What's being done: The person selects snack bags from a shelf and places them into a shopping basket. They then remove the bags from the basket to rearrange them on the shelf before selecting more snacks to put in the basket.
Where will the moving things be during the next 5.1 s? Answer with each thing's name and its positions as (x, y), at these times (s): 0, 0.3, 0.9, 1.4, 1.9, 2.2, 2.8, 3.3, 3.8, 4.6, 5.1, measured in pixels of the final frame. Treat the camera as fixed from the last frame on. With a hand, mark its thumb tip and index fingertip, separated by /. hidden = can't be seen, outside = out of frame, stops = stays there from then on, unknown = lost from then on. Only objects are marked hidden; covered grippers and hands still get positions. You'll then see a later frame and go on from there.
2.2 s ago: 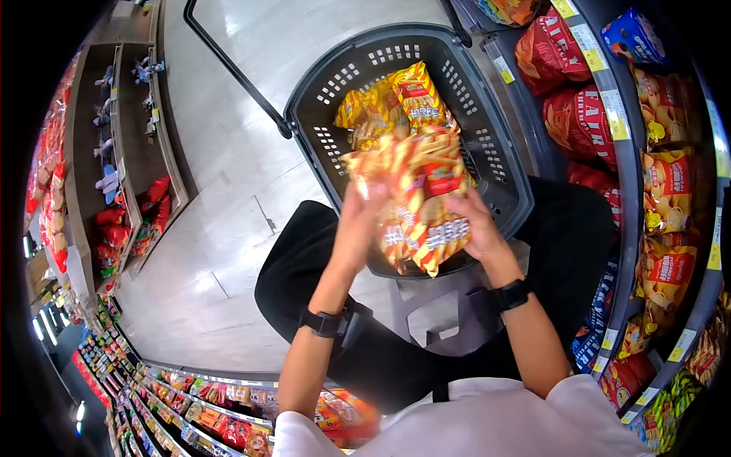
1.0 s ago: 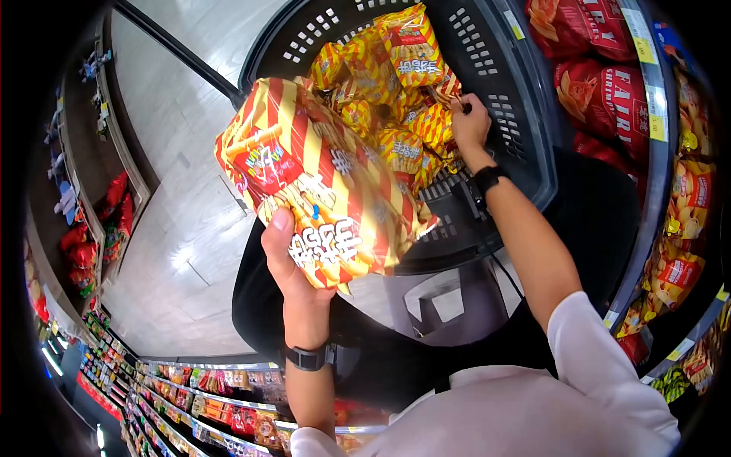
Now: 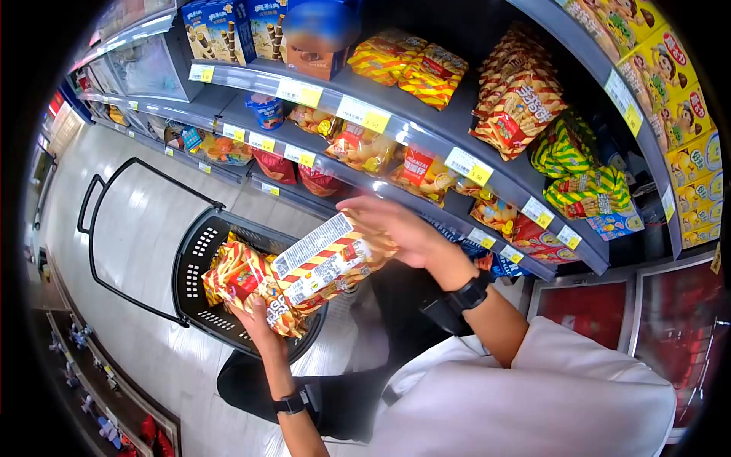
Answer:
bunch of red-and-cream striped snack bags: (249, 286) (278, 288) (293, 310) (275, 317) (283, 301) (367, 296) (367, 296) hidden hidden hidden hidden
red-and-cream striped snack bag: (328, 258) (335, 274) (315, 260) (278, 285) (289, 274) (379, 280) (379, 280) hidden hidden hidden hidden
bunch of green-and-yellow striped snack bags: (587, 192) (587, 192) (587, 192) (587, 192) (587, 192) (587, 192) (587, 192) (587, 192) (582, 193) (508, 222) (504, 228)
green-and-yellow striped snack bag: (562, 149) (562, 149) (562, 149) (562, 149) (562, 149) (562, 149) (562, 149) (562, 149) (562, 149) (563, 153) (560, 205)
left hand: (252, 293)/(234, 284) (291, 304)/(253, 293) (293, 307)/(271, 296) (265, 304)/(251, 308) (271, 299)/(266, 292) (369, 238)/(364, 227) unknown
right hand: (359, 212)/(342, 206) (379, 243)/(347, 224) (328, 261)/(314, 264) (277, 280)/(272, 290) (280, 296)/(289, 287) (395, 250)/(388, 238) (691, 386)/(694, 370) (672, 291)/(672, 280) (601, 208)/(615, 194) (571, 170)/(586, 140) (578, 252)/(586, 238)

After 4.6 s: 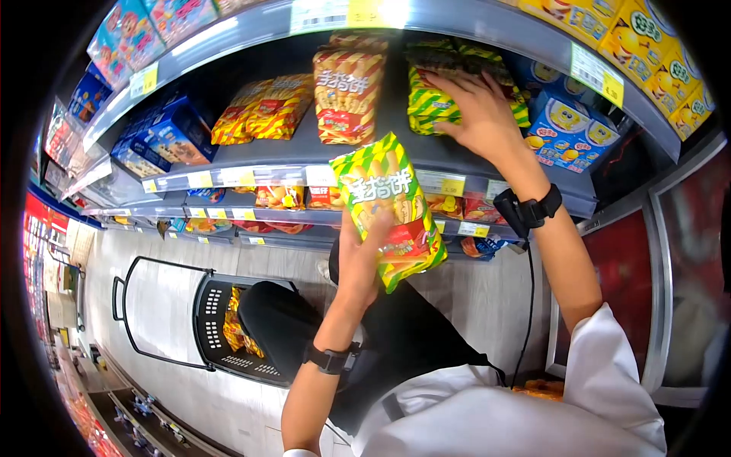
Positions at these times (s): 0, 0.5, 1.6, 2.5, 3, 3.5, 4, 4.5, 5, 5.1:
bunch of green-and-yellow striped snack bags: (388, 211) (381, 222) (385, 245) (373, 263) (368, 262) (376, 261) (386, 257) (353, 259) (379, 240) (377, 242)
green-and-yellow striped snack bag: (440, 101) (422, 169) hidden hidden hidden hidden hidden hidden hidden hidden
green-and-yellow striped snack bag: hidden (482, 102) (415, 219) hidden hidden hidden hidden hidden hidden hidden
green-and-yellow striped snack bag: hidden hidden (416, 113) (435, 98) (432, 135) (373, 259) (384, 255) hidden hidden hidden
green-and-yellow striped snack bag: hidden hidden (463, 127) (463, 127) (463, 127) (463, 127) (467, 105) (354, 257) (382, 238) (377, 241)
left hand: (385, 210)/(375, 193) (347, 211)/(377, 190) (377, 245)/(351, 226) (335, 276)/(332, 259) (330, 274)/(328, 264) (335, 271)/(336, 257) (335, 268)/(335, 256) (341, 263)/(330, 253) (332, 265)/(327, 254) (329, 266)/(326, 255)
right hand: (443, 116)/(430, 72) (451, 223)/(430, 205) (443, 276)/(438, 252) (432, 121)/(423, 96) (484, 157)/(485, 153) (401, 316)/(392, 282) (462, 117)/(471, 89) (398, 298)/(364, 248) (423, 113)/(428, 100) (444, 60)/(462, 56)

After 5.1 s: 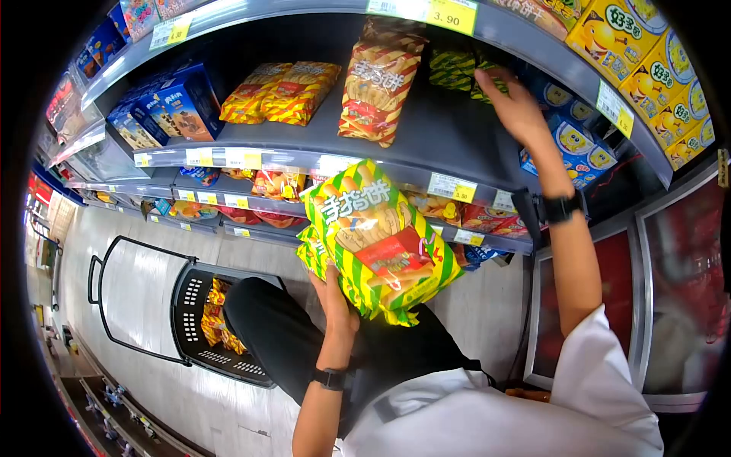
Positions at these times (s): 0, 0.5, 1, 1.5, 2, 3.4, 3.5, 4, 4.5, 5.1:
bunch of green-and-yellow striped snack bags: (377, 242) (363, 264) (356, 262) (363, 262) (368, 262) (340, 279) (340, 279) (333, 279) stops
green-and-yellow striped snack bag: (383, 240) (367, 263) (359, 261) (366, 262) (373, 262) (344, 279) (342, 279) stops
row of green-and-yellow striped snack bags: (487, 82) (462, 71) (450, 85) (459, 87) (460, 90) hidden hidden hidden hidden hidden
left hand: (331, 261)/(325, 251) (308, 271)/(298, 259) (311, 264)/(305, 253) unknown
right hand: (477, 72)/(489, 71) (448, 70)/(443, 45) (454, 61)/(474, 47) (486, 52)/(494, 43) (442, 83)/(458, 79) unknown

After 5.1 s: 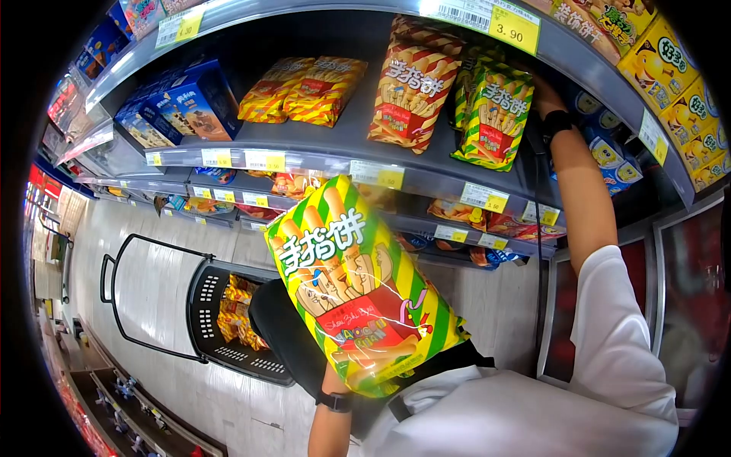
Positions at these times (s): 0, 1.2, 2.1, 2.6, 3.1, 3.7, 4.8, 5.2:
bunch of green-and-yellow striped snack bags: (360, 286) (245, 276) (262, 308) stops
green-and-yellow striped snack bag: (362, 286) (246, 274) (279, 332) hidden hidden hidden hidden hidden
row of green-and-yellow striped snack bags: hidden (514, 108) (500, 119) (492, 127) (473, 127) (481, 131) (480, 130) (491, 113)
left hand: (352, 314)/(353, 297) (229, 301)/(245, 279) (239, 304)/(221, 297) (505, 170)/(470, 107) (510, 160)/(475, 98) (514, 160)/(483, 100) (513, 160)/(485, 100) (519, 139)/(487, 85)

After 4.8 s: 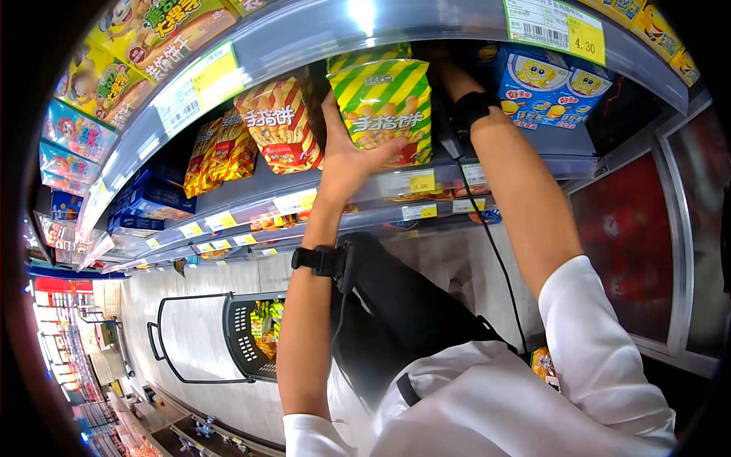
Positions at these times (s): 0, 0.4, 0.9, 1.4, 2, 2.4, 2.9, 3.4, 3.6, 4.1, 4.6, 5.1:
bunch of green-and-yellow striped snack bags: (267, 320) (267, 320) (267, 320) (267, 320) (267, 320) (267, 320) (267, 320) (267, 320) (267, 320) (267, 320) (267, 320) (312, 343)
row of green-and-yellow striped snack bags: (383, 111) (389, 85) (392, 75) (389, 67) (365, 39) (365, 36) (380, 42) (389, 56) (392, 71) (399, 66) (412, 47) (412, 47)
left hand: (404, 139)/(354, 88) (409, 109)/(361, 64) (404, 69)/(382, 48) (405, 58)/(388, 40) (400, 74)/(371, 52) (399, 73)/(377, 45) (389, 42)/(382, 34) (391, 35)/(396, 33) (391, 35)/(398, 31) (397, 77)/(390, 58) (268, 347)/(262, 335) (303, 343)/(308, 341)
right hand: (420, 31)/(432, 17) (421, 30)/(435, 16) (413, 23)/(424, 8) (386, 32)/(394, 20) (388, 42)/(386, 27) (371, 50)/(392, 31) (389, 40)/(395, 25) (390, 44)/(402, 24) (387, 44)/(397, 27) (405, 41)/(418, 27) (283, 330)/(275, 319) (290, 327)/(285, 301)

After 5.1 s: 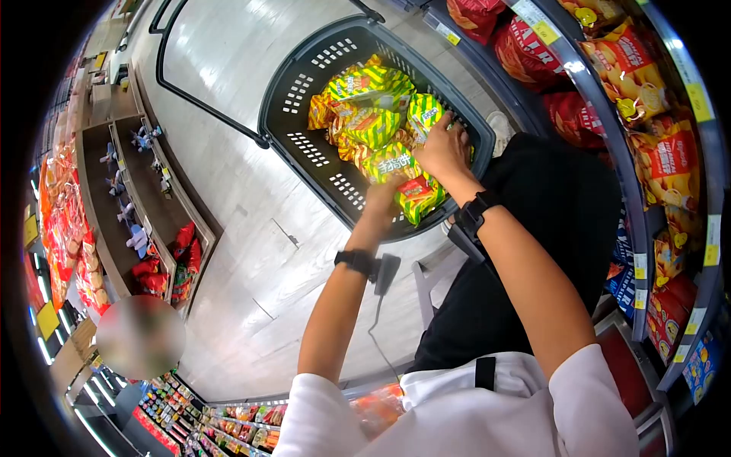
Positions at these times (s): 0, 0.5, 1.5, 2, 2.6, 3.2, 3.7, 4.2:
bunch of green-and-yellow striped snack bags: (404, 183) (372, 183) (449, 143) (433, 153) (672, 362) hidden hidden hidden
green-and-yellow striped snack bag: (426, 120) (433, 137) (458, 149) hidden hidden hidden hidden hidden
left hand: (400, 174)/(402, 174) (372, 179)/(371, 168) (365, 120)/(366, 134) (393, 183)/(385, 152) (629, 439)/(684, 385) unknown
right hand: (416, 146)/(450, 114) (428, 140)/(449, 128) (462, 131)/(438, 130) (462, 136)/(428, 135) unknown

